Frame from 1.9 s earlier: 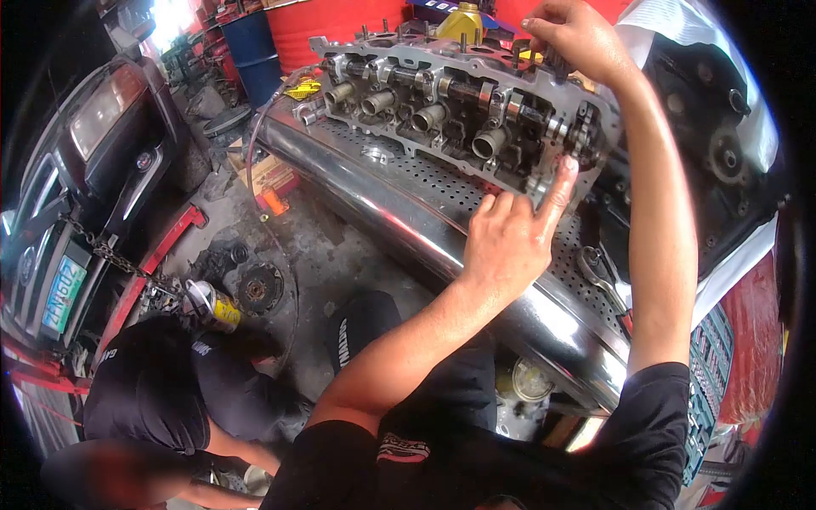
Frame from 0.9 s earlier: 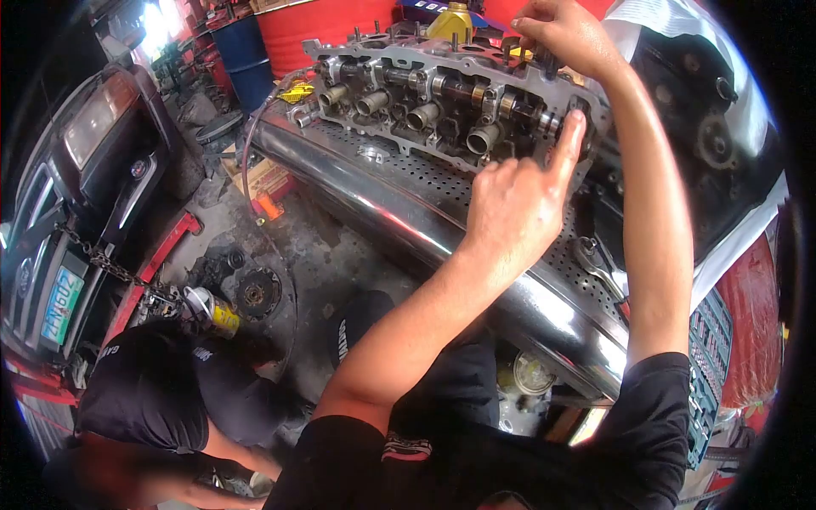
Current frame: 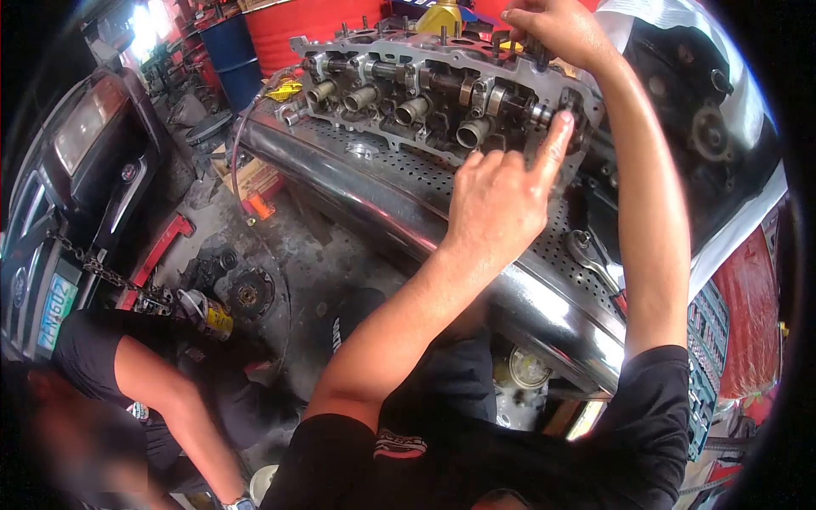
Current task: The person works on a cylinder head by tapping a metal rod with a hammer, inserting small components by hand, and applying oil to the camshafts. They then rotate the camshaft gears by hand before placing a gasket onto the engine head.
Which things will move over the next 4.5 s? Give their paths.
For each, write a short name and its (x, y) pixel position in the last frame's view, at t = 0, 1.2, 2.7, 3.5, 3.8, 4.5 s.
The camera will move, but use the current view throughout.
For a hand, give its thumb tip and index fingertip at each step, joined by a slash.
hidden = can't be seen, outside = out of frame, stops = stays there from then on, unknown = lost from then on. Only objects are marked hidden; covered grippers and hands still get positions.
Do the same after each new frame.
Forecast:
left hand: (529, 183)/(564, 116) (533, 181)/(562, 112) (521, 203)/(551, 144) (530, 190)/(560, 125) (515, 217)/(546, 163) (533, 176)/(564, 105)

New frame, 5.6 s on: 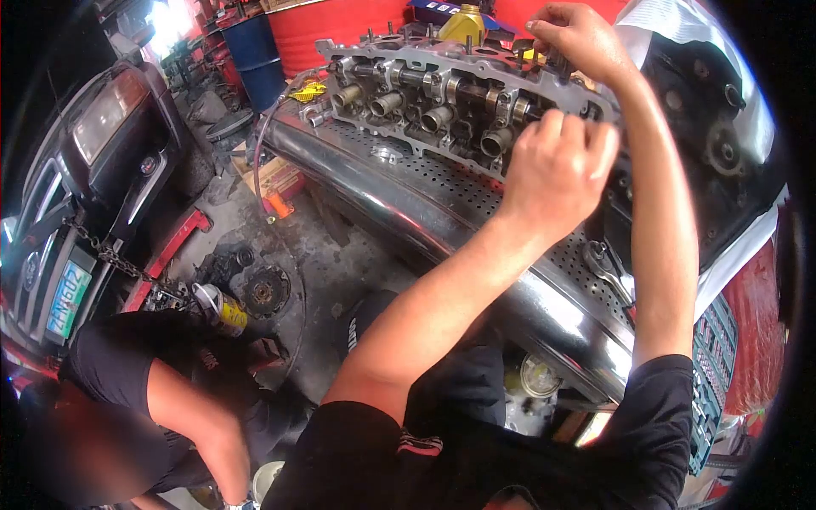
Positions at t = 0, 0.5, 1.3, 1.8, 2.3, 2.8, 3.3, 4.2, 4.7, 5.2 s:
left hand: (585, 150)/(589, 148) (593, 142)/(576, 143) (596, 126)/(575, 134) (591, 146)/(571, 146) (588, 142)/(573, 147) (585, 155)/(571, 156) (588, 138)/(571, 141) (589, 131)/(578, 132) (584, 135)/(575, 131) (591, 122)/(579, 124)

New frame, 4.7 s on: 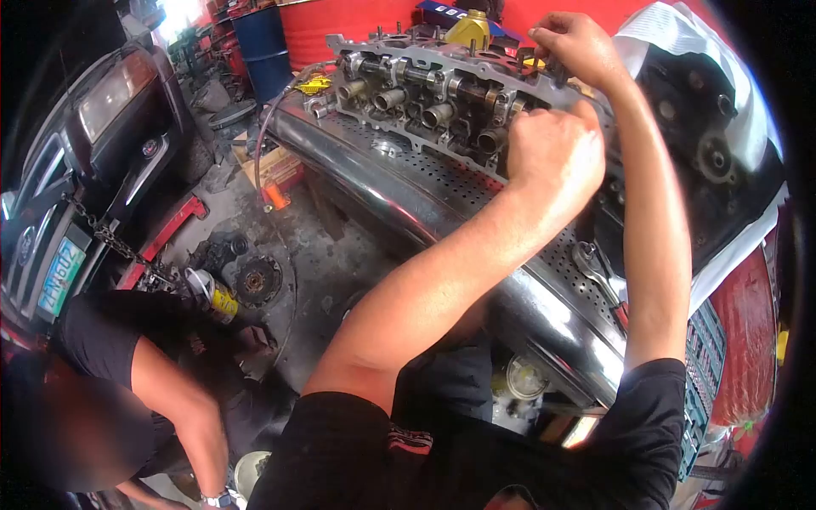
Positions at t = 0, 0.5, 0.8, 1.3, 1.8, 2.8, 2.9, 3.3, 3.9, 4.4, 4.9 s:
left hand: (576, 136)/(568, 132) (583, 124)/(572, 125) (551, 213)/(539, 213) (559, 181)/(548, 184) (565, 174)/(558, 171) (580, 130)/(572, 126) (573, 155)/(568, 152) (585, 131)/(573, 128) (586, 128)/(569, 128) (575, 155)/(577, 127) (564, 192)/(570, 168)

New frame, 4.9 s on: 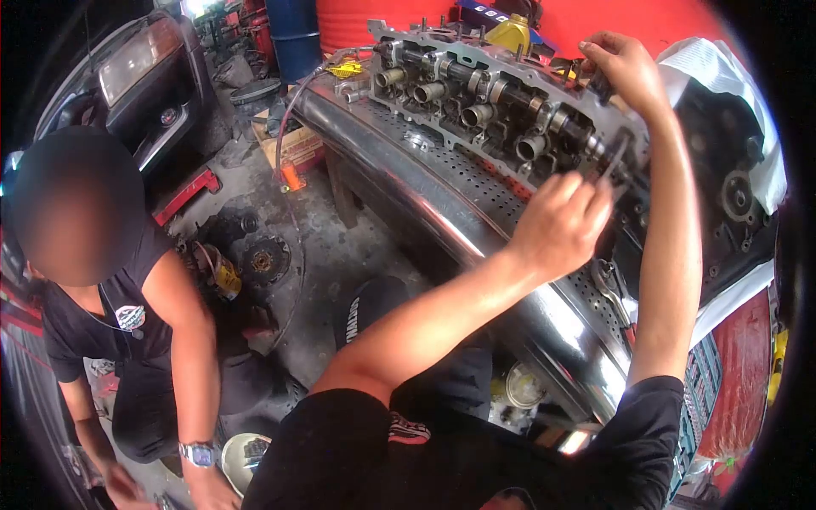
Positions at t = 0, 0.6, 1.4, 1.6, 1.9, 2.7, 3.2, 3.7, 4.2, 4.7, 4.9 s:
left hand: (597, 210)/(606, 188) (610, 177)/(620, 149) (611, 179)/(623, 151) (581, 220)/(580, 206) (631, 148)/(613, 141) (578, 225)/(563, 221) (611, 165)/(601, 158) (624, 153)/(604, 151) (626, 150)/(607, 147) (623, 156)/(604, 151) (612, 174)/(596, 173)

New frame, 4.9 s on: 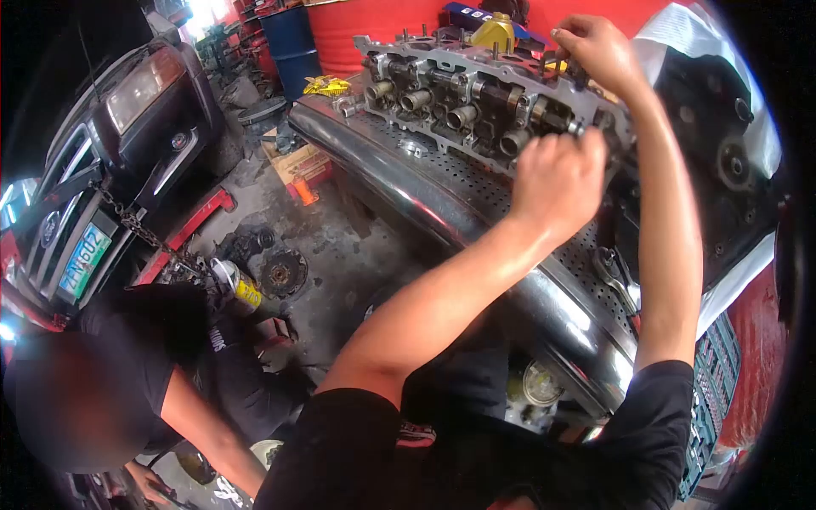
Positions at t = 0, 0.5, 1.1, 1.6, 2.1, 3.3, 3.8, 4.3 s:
left hand: (596, 158)/(580, 158) (607, 143)/(587, 136) (592, 174)/(573, 173) (577, 195)/(565, 198) (574, 201)/(562, 201) (572, 181)/(556, 191) (568, 202)/(555, 203) (568, 211)/(553, 213)

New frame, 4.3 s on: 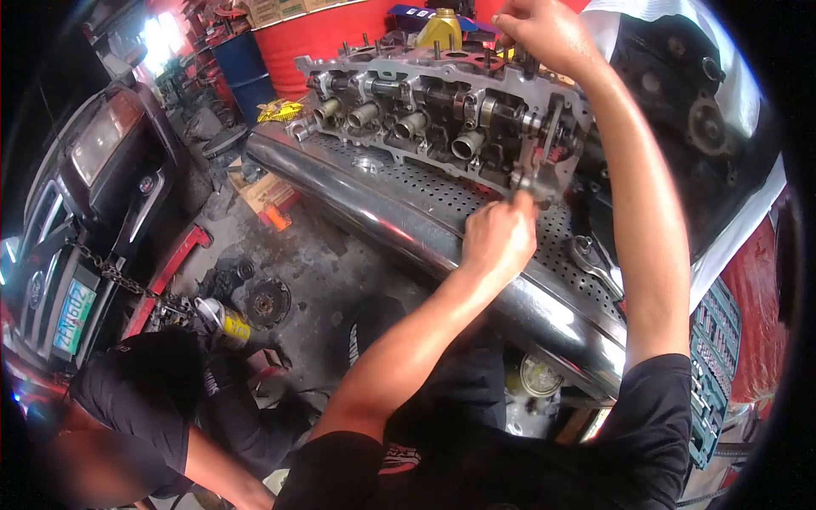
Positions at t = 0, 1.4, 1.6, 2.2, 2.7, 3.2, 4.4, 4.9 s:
steel camshaft with sprocket: (449, 97) (447, 96) (448, 95) (455, 99) (415, 112) (420, 124) (427, 137) (427, 137)
left hand: (535, 206)/(519, 210) (563, 117)/(544, 117) (550, 160)/(534, 159) (555, 141)/(544, 147) (572, 138)/(549, 185) (553, 139)/(559, 165) (519, 172)/(528, 197) (520, 206)/(494, 224)
right hand: (503, 19)/(514, 19) (500, 19)/(510, 27) (502, 20)/(508, 27) (504, 18)/(510, 23) (488, 43)/(495, 45) (499, 56)/(499, 67) stops

